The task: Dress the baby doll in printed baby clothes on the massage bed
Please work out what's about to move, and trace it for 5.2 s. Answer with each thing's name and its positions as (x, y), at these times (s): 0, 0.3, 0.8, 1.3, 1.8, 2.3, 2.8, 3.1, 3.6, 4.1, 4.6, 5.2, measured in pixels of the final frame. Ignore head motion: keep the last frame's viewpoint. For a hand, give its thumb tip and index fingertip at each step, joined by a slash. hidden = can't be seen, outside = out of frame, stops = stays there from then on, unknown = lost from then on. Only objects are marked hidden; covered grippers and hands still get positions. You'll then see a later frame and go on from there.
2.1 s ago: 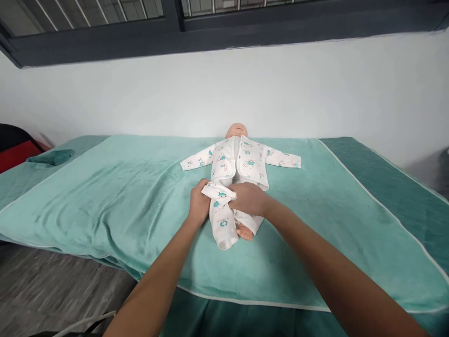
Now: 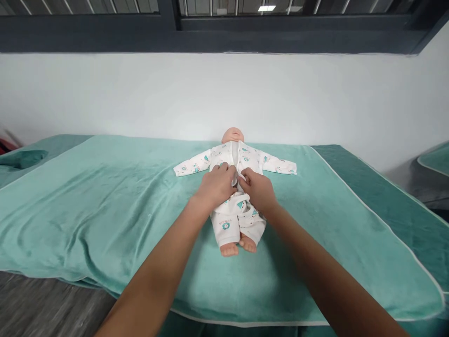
white printed baby pants: (237, 217) (237, 217) (237, 217) (237, 217) (237, 217) (236, 219) (236, 219) (237, 218) (236, 218) (231, 200) (233, 204) (233, 205)
white printed baby shirt: (235, 163) (235, 162) (235, 167) stops
left hand: (233, 187)/(233, 177) (229, 175)/(228, 176) (190, 164)/(190, 166) (174, 176)/(172, 180) (192, 185)/(194, 179) (216, 198)/(214, 197) (216, 205)/(217, 200) (214, 207)/(213, 201) (216, 203)/(214, 202) (214, 169)/(210, 171) (216, 173)/(210, 175) (216, 179)/(214, 170)
right hand: (239, 177)/(240, 181) (238, 178)/(238, 180) (281, 165)/(279, 173) (306, 180)/(307, 183) (278, 187)/(276, 184) (257, 207)/(260, 206) (257, 195)/(259, 201) (258, 197)/(259, 203) (258, 197)/(259, 200) (256, 173)/(258, 177) (252, 176)/(255, 182) (251, 188)/(250, 181)

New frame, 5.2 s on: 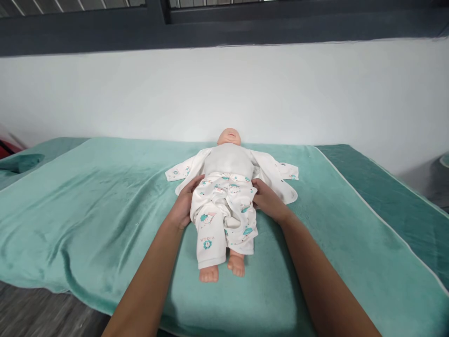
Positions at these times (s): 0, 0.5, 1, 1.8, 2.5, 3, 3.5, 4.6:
white printed baby pants: (224, 214) (227, 212) (230, 215) (231, 218) (232, 213) (234, 217) (235, 210) (234, 212)
left hand: (206, 186)/(206, 176) (211, 191)/(211, 172) (216, 193)/(213, 173) (208, 182)/(207, 181) (210, 163)/(207, 167) (214, 162)/(212, 164) (211, 152)/(209, 155) (204, 162)/(209, 161)
right hand: (246, 195)/(246, 186) (244, 191)/(240, 181) (247, 188)/(242, 184) (256, 184)/(256, 179) (245, 166)/(252, 169) (245, 164)/(250, 169) (243, 155)/(249, 159) (253, 181)/(252, 183)

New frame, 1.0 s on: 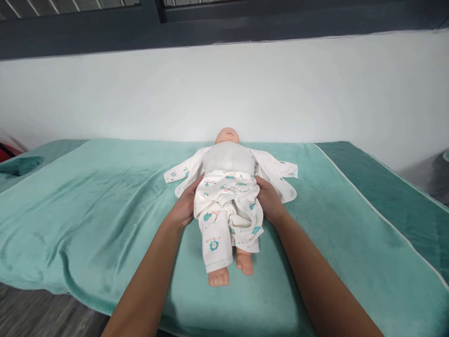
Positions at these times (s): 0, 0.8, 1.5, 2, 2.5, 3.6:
white printed baby pants: (229, 214) (229, 217) (230, 211) (231, 213) (233, 206) (232, 208)
left hand: (213, 193)/(211, 172) (205, 182)/(204, 180) (208, 163)/(205, 167) (212, 161)/(210, 164) (209, 151)/(207, 154) (202, 162)/(207, 160)
right hand: (246, 187)/(240, 182) (254, 182)/(254, 178) (243, 164)/(250, 168) (243, 163)/(248, 167) (241, 153)/(247, 158) (251, 179)/(251, 181)

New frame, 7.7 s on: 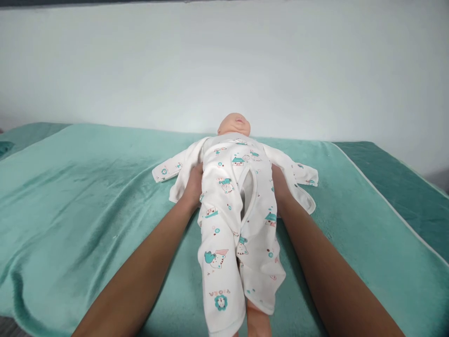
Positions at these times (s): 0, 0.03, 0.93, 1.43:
white printed baby pants: (239, 222) (238, 222) (235, 217) (234, 214)
left hand: (208, 160)/(214, 166) (208, 160)/(214, 166) (213, 150)/(217, 151) (218, 144)/(213, 150)
right hand: (257, 165)/(258, 170) (257, 164)/(257, 170) (257, 154)/(253, 153) (249, 147)/(253, 155)

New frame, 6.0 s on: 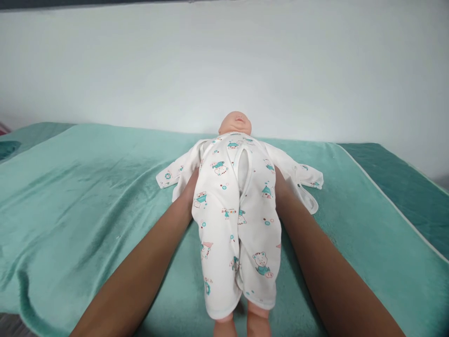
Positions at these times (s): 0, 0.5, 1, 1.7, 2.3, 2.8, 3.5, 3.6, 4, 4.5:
white printed baby pants: (237, 215) (236, 212) (236, 223) (231, 222) (234, 235) (235, 236) (237, 221) (238, 222) (240, 241) (239, 244)
left hand: (210, 161)/(213, 171) (213, 178)/(215, 170) (205, 298)/(212, 276) (200, 318)/(203, 315) (184, 325)/(183, 314) outside (246, 294)/(251, 296) (236, 285)/(244, 294) outside (207, 220)/(218, 210)

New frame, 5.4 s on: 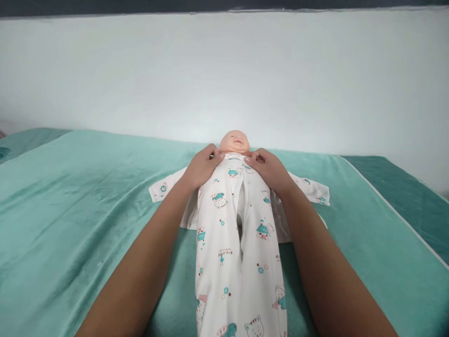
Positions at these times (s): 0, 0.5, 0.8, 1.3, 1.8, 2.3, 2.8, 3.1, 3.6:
white printed baby pants: (239, 240) (237, 258) (235, 265) stops
left hand: (223, 155)/(216, 161) (215, 163)/(224, 158) (206, 188)/(210, 167) (207, 234)/(220, 225) (217, 231)/(221, 207) (206, 240)/(206, 245) (184, 227)/(193, 228) (170, 214)/(179, 207) (176, 198)/(174, 193)
right hand: (245, 157)/(253, 164) (255, 165)/(243, 158) (260, 197)/(259, 173) (260, 253)/(249, 241) (259, 246)/(253, 251) (265, 252)/(255, 258) (290, 245)/(278, 250) (311, 225)/(318, 216) (301, 204)/(301, 204)

